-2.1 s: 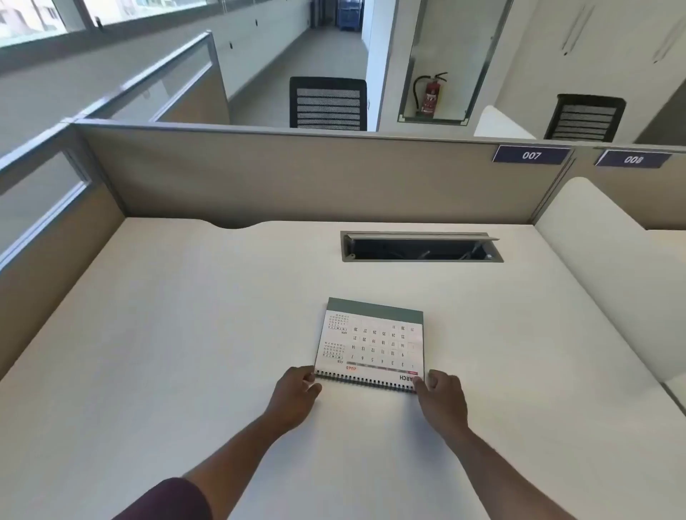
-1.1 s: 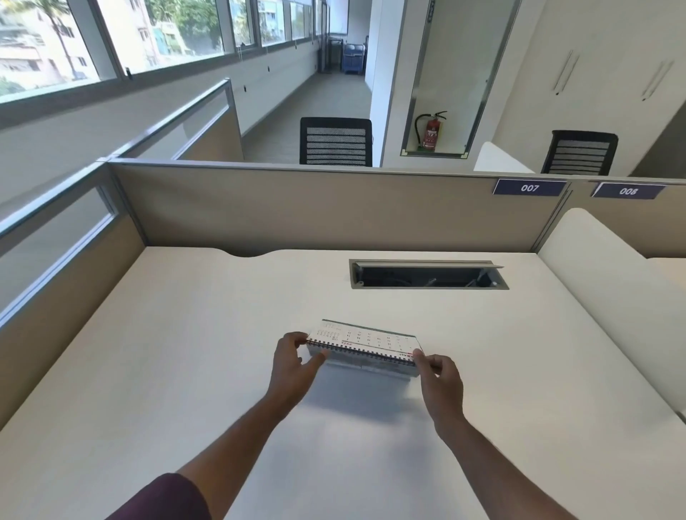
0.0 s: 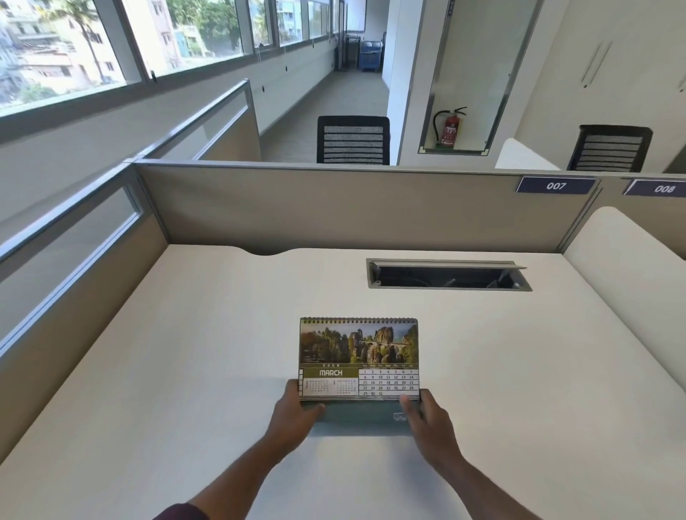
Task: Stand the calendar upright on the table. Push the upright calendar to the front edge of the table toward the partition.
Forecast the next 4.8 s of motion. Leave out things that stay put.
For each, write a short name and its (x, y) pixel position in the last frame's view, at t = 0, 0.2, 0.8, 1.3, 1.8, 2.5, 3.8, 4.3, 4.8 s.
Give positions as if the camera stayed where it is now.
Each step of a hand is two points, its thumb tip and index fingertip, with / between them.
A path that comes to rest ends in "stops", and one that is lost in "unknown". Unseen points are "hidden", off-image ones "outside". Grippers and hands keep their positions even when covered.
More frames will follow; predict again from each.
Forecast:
spiral-bound desk calendar: (359, 371) (358, 377) (356, 388) (357, 387) (353, 370) (331, 311) (321, 268) stops
left hand: (317, 407)/(310, 387) (313, 417)/(312, 392) (308, 417)/(310, 394) (301, 429)/(311, 401) (291, 379)/(308, 380) (271, 297)/(294, 307) (273, 255)/(288, 262) (273, 256)/(288, 262) (272, 276)/(278, 274)
right hand: (402, 396)/(402, 395) (400, 407)/(404, 400) (407, 423)/(399, 402) (411, 418)/(393, 402) (414, 363)/(396, 374) (382, 306)/(369, 313) (362, 262)/(350, 269) (361, 260)/(349, 269) (357, 284)/(350, 277)

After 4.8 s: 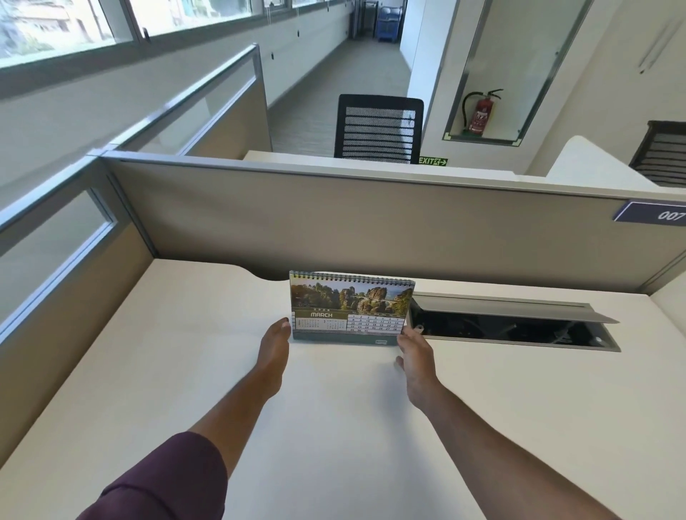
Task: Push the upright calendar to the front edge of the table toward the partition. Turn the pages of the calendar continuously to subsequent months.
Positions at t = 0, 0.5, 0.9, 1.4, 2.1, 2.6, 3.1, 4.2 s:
left hand: (286, 325)/(293, 319) (294, 324)/(297, 320) (290, 334)/(294, 335) (280, 320)/(294, 325) (294, 277)/(302, 266) (288, 315)/(282, 299) (292, 326)/(293, 320) (279, 319)/(284, 327)
right hand: (400, 340)/(391, 330) (394, 342)/(388, 324) (390, 342)/(395, 331) (415, 323)/(407, 345) (411, 286)/(400, 266) (403, 326)/(409, 313) (395, 335)/(402, 329) (408, 324)/(415, 337)

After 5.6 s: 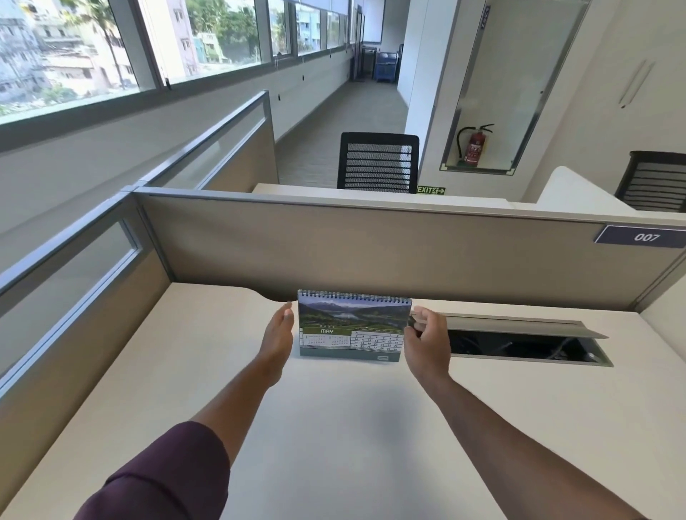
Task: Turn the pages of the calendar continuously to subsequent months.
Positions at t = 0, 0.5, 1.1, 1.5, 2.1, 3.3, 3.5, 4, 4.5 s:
left hand: (289, 313)/(294, 306) (302, 336)/(314, 330) (291, 341)/(296, 342) (281, 312)/(299, 325) (298, 288)/(306, 284) (295, 293)/(303, 305) (298, 288)/(308, 301) (301, 286)/(309, 297) (302, 292)/(309, 302)
right hand: (408, 333)/(409, 319) (395, 350)/(402, 336) (400, 350)/(402, 354) (409, 311)/(398, 324) (398, 289)/(384, 288) (413, 300)/(401, 314) (418, 299)/(399, 314) (421, 299)/(403, 306) (417, 298)/(403, 312)

